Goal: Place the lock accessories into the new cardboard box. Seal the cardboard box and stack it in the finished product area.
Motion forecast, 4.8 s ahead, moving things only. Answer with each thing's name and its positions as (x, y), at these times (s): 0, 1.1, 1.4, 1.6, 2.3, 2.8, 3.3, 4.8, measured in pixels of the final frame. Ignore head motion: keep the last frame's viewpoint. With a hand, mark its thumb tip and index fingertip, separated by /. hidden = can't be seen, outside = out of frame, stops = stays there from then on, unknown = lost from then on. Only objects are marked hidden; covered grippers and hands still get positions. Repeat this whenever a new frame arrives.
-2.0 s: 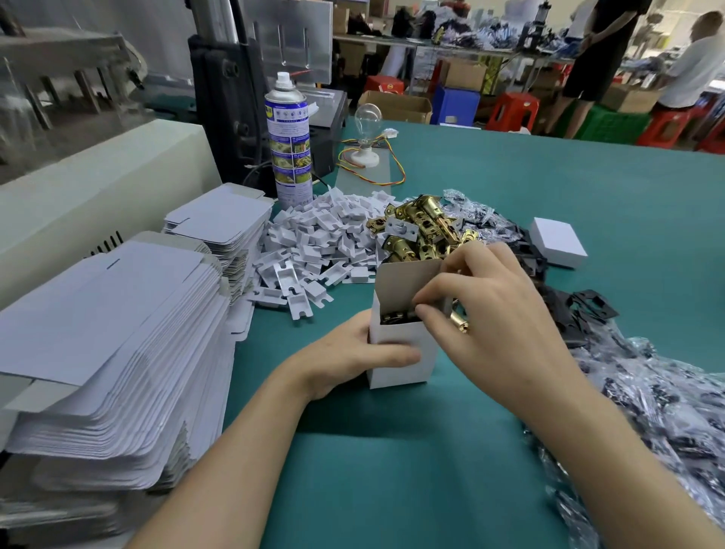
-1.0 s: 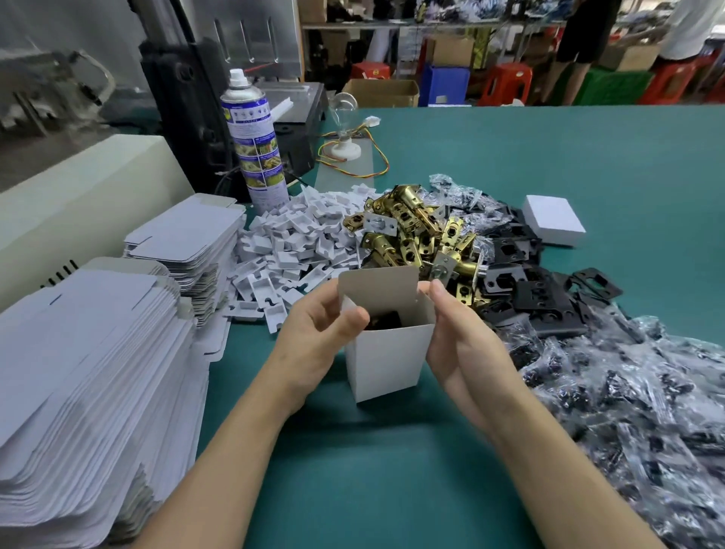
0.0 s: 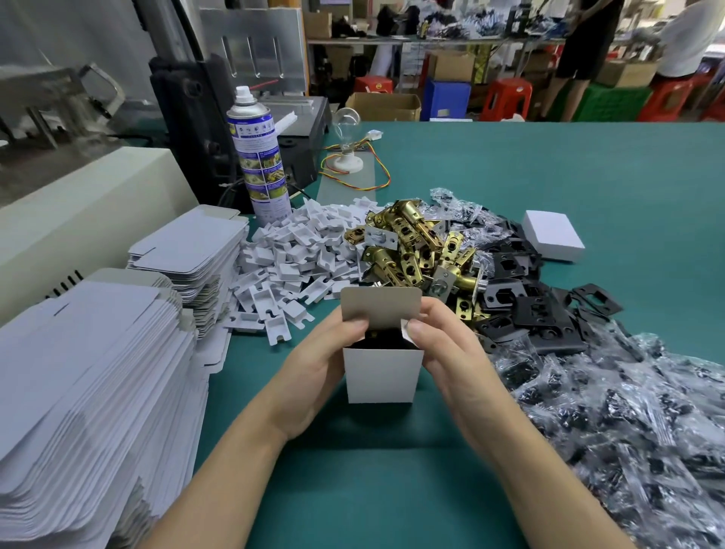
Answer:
white cardboard box: (382, 360) (395, 363) (396, 364) (394, 363) (395, 362) (393, 363) (393, 364) (397, 308)
left hand: (368, 318)/(400, 300) (384, 317)/(387, 307) (399, 335)/(389, 318) (393, 339)/(385, 326) (386, 325)/(394, 312) (382, 322)/(391, 315) (389, 333)/(395, 313) (334, 283)/(357, 275)
right hand: (410, 322)/(385, 304) (422, 315)/(413, 307) (426, 312)/(417, 315) (434, 315)/(408, 323) (418, 314)/(402, 310) (417, 322)/(404, 318) (409, 330)/(404, 329) (384, 340)/(410, 290)

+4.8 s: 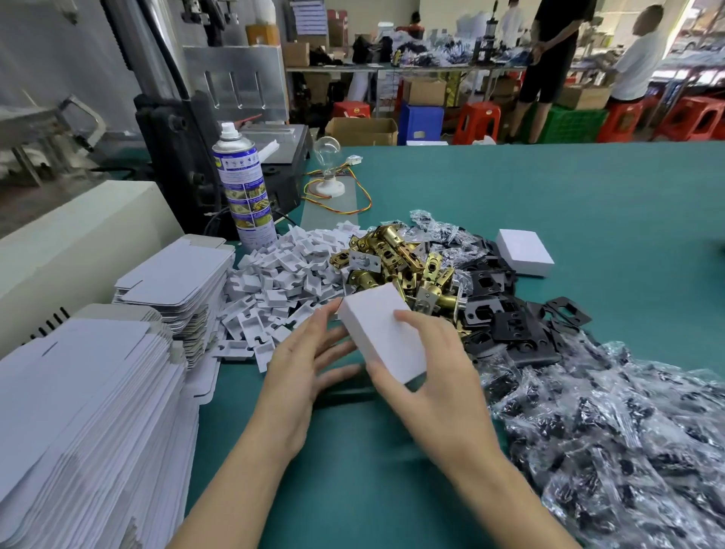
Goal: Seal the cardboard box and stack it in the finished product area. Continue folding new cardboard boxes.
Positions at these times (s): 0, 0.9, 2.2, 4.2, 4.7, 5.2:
white cardboard box: (383, 331) (524, 232) (520, 237) (527, 244) stops
white cardboard box: (174, 271) (174, 271) (174, 271) (164, 272) (164, 276) (225, 208)
left hand: (322, 309)/(344, 300) (352, 344)/(369, 337) (357, 350)/(372, 344) unknown
right hand: (372, 362)/(395, 312) (511, 246)/(545, 236) (512, 261)/(544, 233) (218, 295)/(185, 286) (230, 288)/(191, 281) (290, 209)/(275, 187)

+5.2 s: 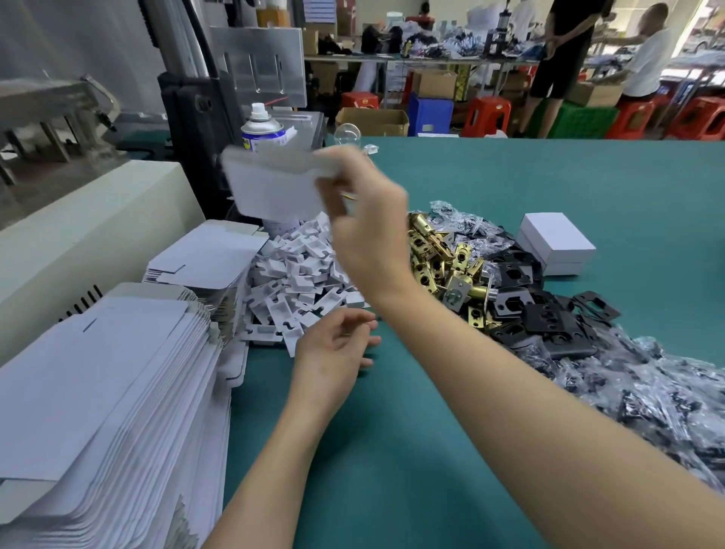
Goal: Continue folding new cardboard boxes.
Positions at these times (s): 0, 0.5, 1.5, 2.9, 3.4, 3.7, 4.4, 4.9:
white cardboard box: (278, 185) (418, 385) (397, 366) (429, 404) (398, 363) (412, 345) (414, 338) (431, 339)
left hand: (356, 325)/(370, 320) (376, 302)/(389, 292) (393, 321)/(398, 296) (445, 345)/(440, 327) (382, 310)/(382, 299) (395, 320)/(402, 299) (390, 311)/(358, 274) (396, 317)/(389, 267)
right hand: (333, 190)/(320, 167) (434, 307)/(443, 286) (364, 388)/(406, 294) (424, 319)/(436, 357) (394, 345)/(401, 328) (416, 331)/(418, 314) (433, 312)/(427, 288) (441, 310)/(442, 269)

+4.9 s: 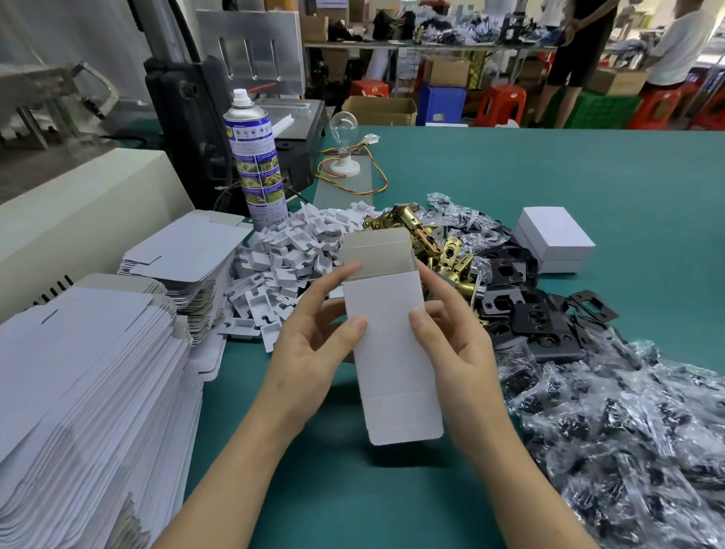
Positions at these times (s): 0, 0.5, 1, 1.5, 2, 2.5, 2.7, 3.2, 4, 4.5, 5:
white cardboard box: (391, 342) (398, 357) (400, 378) (397, 387) (402, 386) (397, 385) (396, 388) (383, 399) (390, 418) (389, 414) (393, 413)
left hand: (364, 316)/(359, 263) (369, 316)/(373, 283) (371, 316)/(380, 301) (367, 316)/(377, 308) (371, 317)/(386, 311) (369, 321)/(389, 300) (367, 317)/(361, 284) (361, 322)/(376, 309) (367, 321)/(383, 324) (366, 322)/(381, 318) (363, 321)/(379, 311)
right hand: (411, 310)/(414, 266) (422, 312)/(418, 275) (422, 306)/(415, 319) (412, 309)/(405, 329) (417, 307)/(408, 312) (415, 311)/(413, 302) (419, 311)/(417, 307) (380, 334)/(386, 313) (377, 340)/(378, 328) (376, 340)/(378, 318) (380, 343)/(378, 310)

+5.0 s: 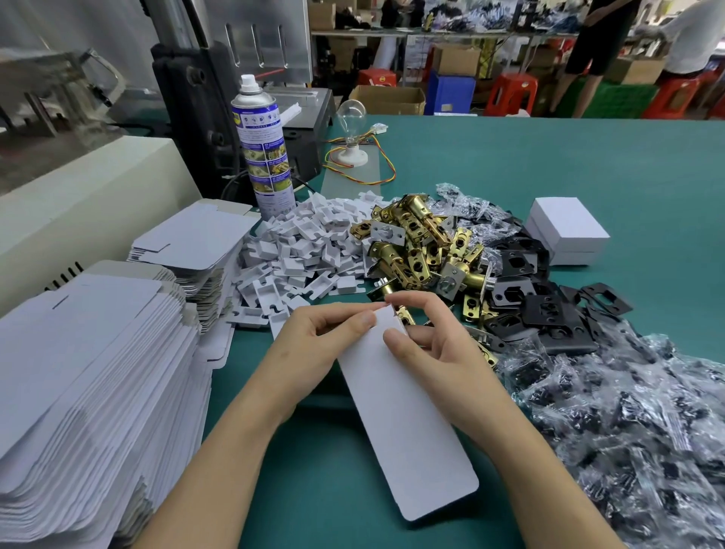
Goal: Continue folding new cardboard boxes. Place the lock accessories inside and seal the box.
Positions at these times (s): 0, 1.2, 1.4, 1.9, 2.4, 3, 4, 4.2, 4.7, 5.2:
white cardboard box: (402, 403) (418, 402) (420, 402) (384, 331) (397, 303) (401, 338) (405, 342) (404, 342) (405, 342) (407, 348)
brass door latch: (455, 274) (455, 274) (455, 274) (455, 274) (455, 274) (455, 274) (473, 283) (471, 282) (425, 248) (408, 296)
left hand: (372, 311)/(389, 301) (378, 320)/(390, 320) (378, 320)/(391, 325) (343, 318)/(353, 326) (377, 315)/(381, 298) (396, 358)/(389, 326) (397, 359)/(392, 329) (395, 358)/(393, 328) (396, 355)/(395, 321) (396, 358)/(398, 328)
right hand: (389, 332)/(388, 299) (408, 317)/(408, 317) (409, 318)/(408, 316) (373, 349)/(388, 280) (391, 343)/(395, 311) (466, 281)/(455, 274) (479, 251)/(473, 253) (472, 247)/(467, 235) (462, 198)/(468, 160) (425, 261)/(413, 245)

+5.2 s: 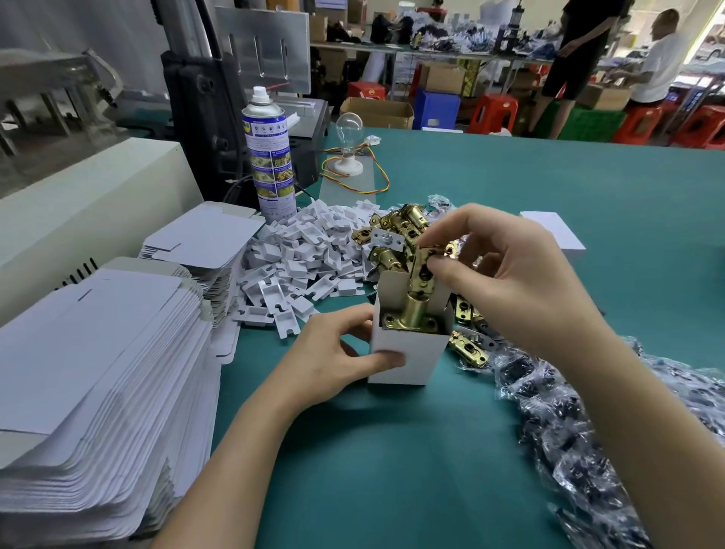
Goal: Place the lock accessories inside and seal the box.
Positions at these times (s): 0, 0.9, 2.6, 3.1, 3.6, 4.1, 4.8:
brass door latch: (418, 293) (390, 305) (388, 321) stops
white plastic insert: hidden (285, 324) hidden (415, 266) (418, 308) hidden hidden
right hand: (432, 264)/(423, 248) (403, 306)/(381, 293) (295, 328)/(278, 296) (417, 258)/(426, 254) (410, 312)/(431, 313) (448, 278)/(445, 278) (513, 323)/(518, 287)

